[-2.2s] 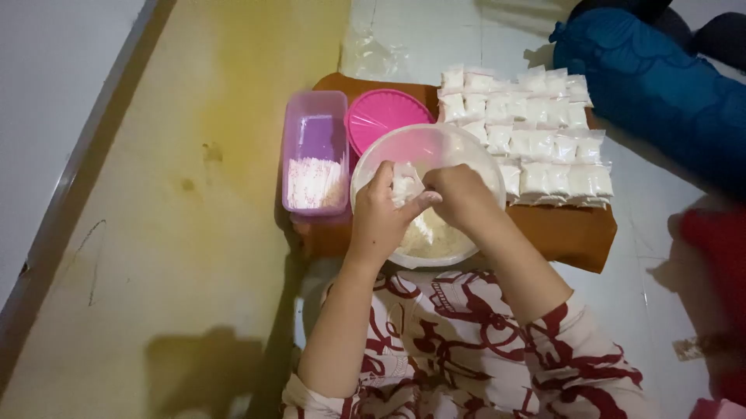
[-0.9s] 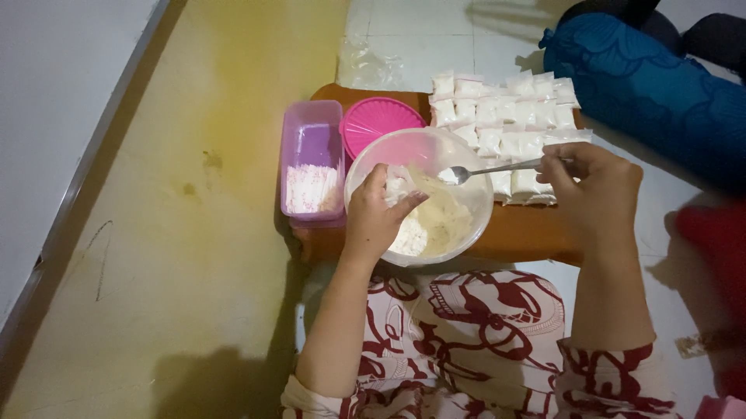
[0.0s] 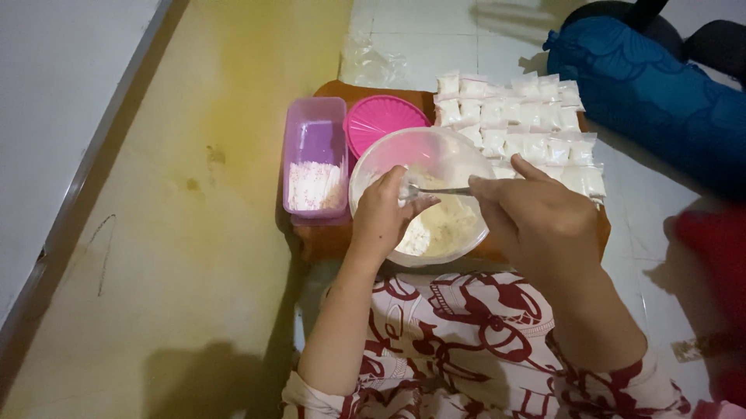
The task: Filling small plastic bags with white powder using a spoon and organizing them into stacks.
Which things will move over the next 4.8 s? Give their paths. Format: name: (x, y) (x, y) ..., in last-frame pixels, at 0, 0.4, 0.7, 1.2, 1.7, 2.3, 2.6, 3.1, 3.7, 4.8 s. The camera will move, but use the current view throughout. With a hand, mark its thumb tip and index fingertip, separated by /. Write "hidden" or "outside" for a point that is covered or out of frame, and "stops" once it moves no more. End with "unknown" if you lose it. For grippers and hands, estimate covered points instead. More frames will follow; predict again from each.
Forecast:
long metal spoon: (455, 191) (492, 174) (448, 185) (466, 178) (484, 171) (511, 170) (504, 166) (464, 198) (435, 175) hidden
right hand: (487, 185)/(484, 181) (552, 170)/(568, 193) (466, 170)/(458, 169) (432, 187)/(429, 185) (531, 164)/(534, 151) (567, 163)/(568, 156) (568, 155)/(572, 149) (500, 208)/(496, 205) (456, 175)/(452, 185) (436, 188)/(439, 184)

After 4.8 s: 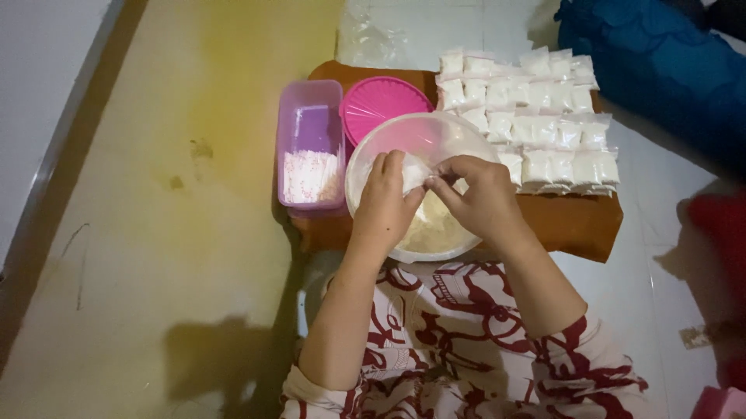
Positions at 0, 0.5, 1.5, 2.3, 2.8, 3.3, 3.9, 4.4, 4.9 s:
small clear plastic bag: (415, 175) (422, 176) (414, 173) (414, 188) (419, 185) (417, 188) (412, 190) (416, 190) (417, 185)
left hand: (420, 191)/(404, 162) (407, 174)/(410, 175) (399, 168)/(402, 174) (400, 168)/(402, 175) (412, 178)/(412, 177) (416, 192)/(415, 177) (415, 193)/(408, 179) (412, 188)/(394, 180) (400, 183)/(379, 176)
right hand: (435, 181)/(438, 176) (444, 167)/(443, 164) (436, 170)/(433, 169) (432, 179)/(430, 168) (434, 185)/(432, 169) (436, 190)/(428, 175) (430, 191)/(425, 172) (432, 188)/(427, 179) (442, 179)/(441, 175)

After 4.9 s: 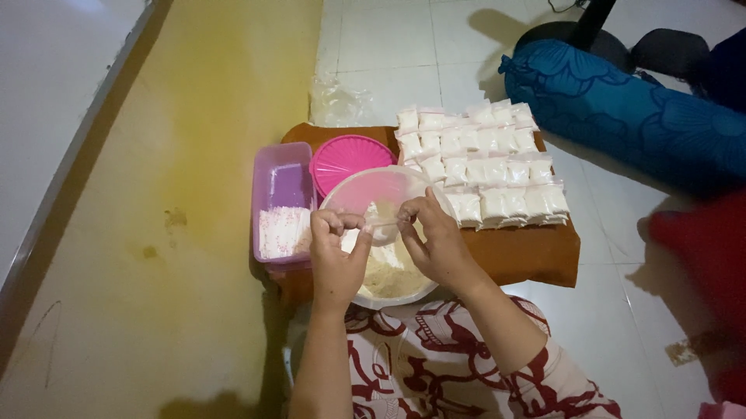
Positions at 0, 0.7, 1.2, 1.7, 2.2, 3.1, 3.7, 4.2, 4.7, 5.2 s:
small clear plastic bag: (382, 229) (385, 237) (375, 234) (378, 235) (386, 228) (473, 202) stops
left hand: (365, 230)/(342, 228) (379, 243)/(367, 238) (357, 235)/(342, 240) (359, 231)/(337, 239) (366, 227)/(338, 236) (354, 219)/(336, 220) (356, 217)/(337, 218) (335, 220)/(318, 223) (271, 223)/(266, 219) (306, 242)/(307, 233)
right hand: (404, 223)/(401, 220) (394, 241)/(386, 231) (397, 237)/(390, 227) (379, 255)/(381, 213) (379, 249)/(386, 199) (474, 202)/(491, 168) (504, 159)/(522, 133) (384, 230)/(392, 218) (388, 230)/(399, 218) (382, 232)/(398, 214)

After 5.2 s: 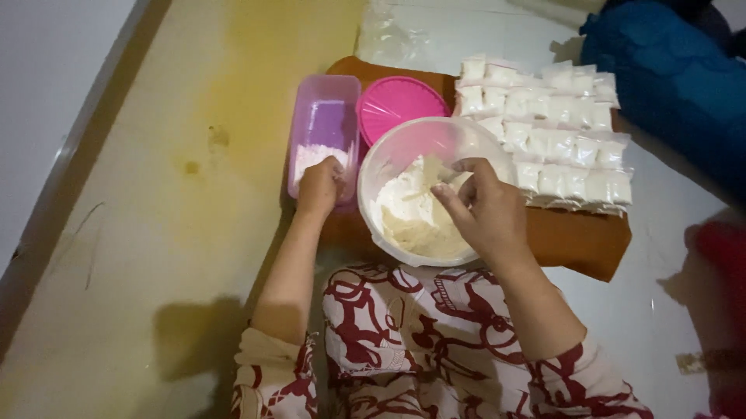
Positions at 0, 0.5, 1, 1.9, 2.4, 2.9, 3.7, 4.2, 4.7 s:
small clear plastic bag: hidden hidden (331, 165) (439, 191) (445, 187) (443, 191) (445, 185) (449, 183) (443, 188)
left hand: (342, 185)/(344, 177) (338, 185)/(334, 176) (327, 179)/(325, 170) (434, 183)/(423, 175) (434, 177)/(425, 162) (435, 181)/(427, 158) (437, 184)/(426, 165) (465, 213)/(450, 157) (450, 208)/(434, 171)
right hand: (439, 188)/(459, 172) (437, 192)/(457, 175) (440, 193)/(457, 174) (451, 186)/(454, 179) (461, 179)/(462, 173) (456, 185)/(457, 176) (459, 185)/(464, 195) (469, 176)/(461, 197) (463, 184)/(453, 202)

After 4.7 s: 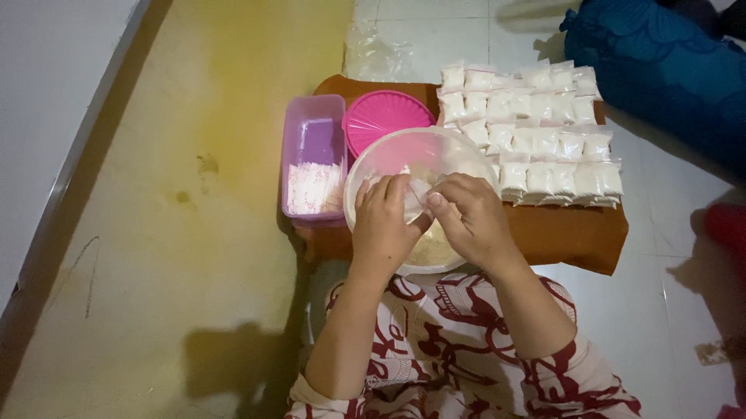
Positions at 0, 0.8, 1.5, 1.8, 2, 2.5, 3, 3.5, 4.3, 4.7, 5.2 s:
long metal spoon: hidden hidden hidden (424, 178) (414, 176) (406, 171) (434, 160) (511, 148) (456, 199) (477, 157) (420, 172)
small clear plastic bag: (417, 196) (416, 196) (368, 181) (367, 179) (369, 180) (371, 179) (378, 182) (419, 194) (413, 192) (378, 185) (373, 179)
left hand: (430, 214)/(410, 179) (428, 205)/(409, 191) (391, 181)/(383, 175) (390, 180)/(384, 173) (394, 182)/(387, 176) (395, 182)/(386, 179) (405, 182)/(395, 183) (429, 210)/(406, 192) (431, 197)/(411, 191) (400, 189)/(394, 179) (400, 182)/(385, 172)
right hand: (431, 190)/(426, 208) (437, 191)/(424, 197) (437, 177)/(432, 175) (442, 167)/(434, 162) (427, 163)/(423, 164) (422, 162)/(418, 161) (454, 155)/(451, 145) (564, 130)/(565, 122) (500, 222)/(487, 203) (517, 158)/(510, 139) (430, 163)/(428, 163)

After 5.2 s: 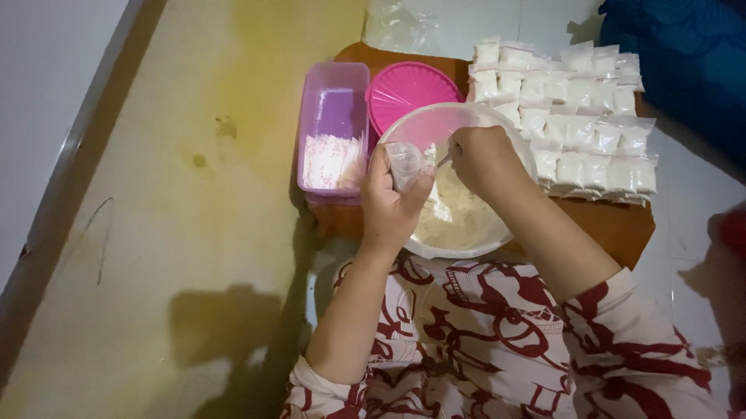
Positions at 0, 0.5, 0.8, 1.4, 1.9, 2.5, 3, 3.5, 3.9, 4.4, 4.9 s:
long metal spoon: (445, 159) (433, 158) (433, 155) (506, 143) (560, 150) (508, 196) (452, 175) (442, 166) (435, 160) (443, 152) (553, 139)
small clear plastic bag: (404, 164) (409, 166) (407, 167) (437, 175) (450, 183) (446, 181) (402, 167) (403, 170) (403, 170) (405, 169) (448, 186)
left hand: (435, 171)/(417, 158) (444, 171)/(425, 162) (441, 171)/(422, 163) (456, 187)/(432, 169) (459, 200)/(436, 177) (468, 192)/(442, 171) (428, 163)/(422, 170) (436, 170)/(418, 167) (434, 173)/(416, 167) (437, 170)/(422, 163) (459, 202)/(435, 183)
right hand: (458, 151)/(454, 150) (448, 156)/(444, 149) (448, 150)/(447, 144) (546, 128)/(539, 123) (623, 134)/(623, 121) (554, 227)/(542, 203) (475, 155)/(477, 167) (452, 148)/(452, 161) (452, 143)/(448, 151) (463, 139)/(458, 137) (617, 110)/(618, 111)

